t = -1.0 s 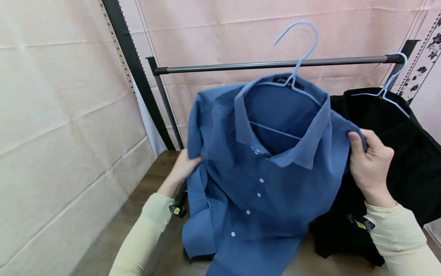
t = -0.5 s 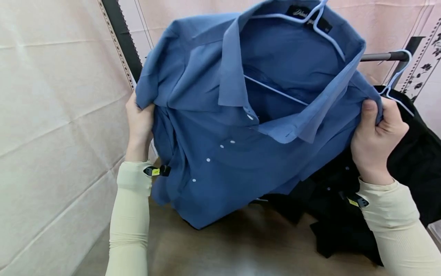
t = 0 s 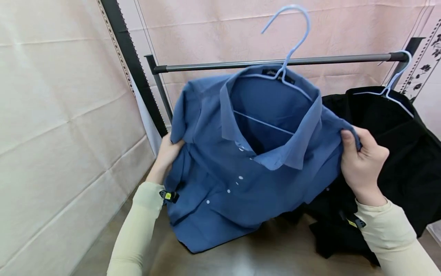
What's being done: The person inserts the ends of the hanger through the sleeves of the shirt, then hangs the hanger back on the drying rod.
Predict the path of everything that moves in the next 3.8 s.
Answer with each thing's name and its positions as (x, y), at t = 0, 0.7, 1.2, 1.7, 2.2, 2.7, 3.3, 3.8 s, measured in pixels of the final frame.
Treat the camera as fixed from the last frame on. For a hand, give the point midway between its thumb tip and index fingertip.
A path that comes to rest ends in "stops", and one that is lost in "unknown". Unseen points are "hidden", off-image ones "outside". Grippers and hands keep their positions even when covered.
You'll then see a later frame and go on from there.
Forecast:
blue shirt on a light blue hanger: (252, 159) (254, 166) (246, 162) (228, 159) (219, 162) (208, 169) (192, 163) (192, 163)
left hand: (184, 135) (194, 154) (190, 157) (188, 182) (188, 187) (177, 177) (160, 173) (150, 170)
right hand: (342, 128) (332, 136) (316, 130) (276, 121) (251, 123) (222, 133) (168, 169) (162, 203)

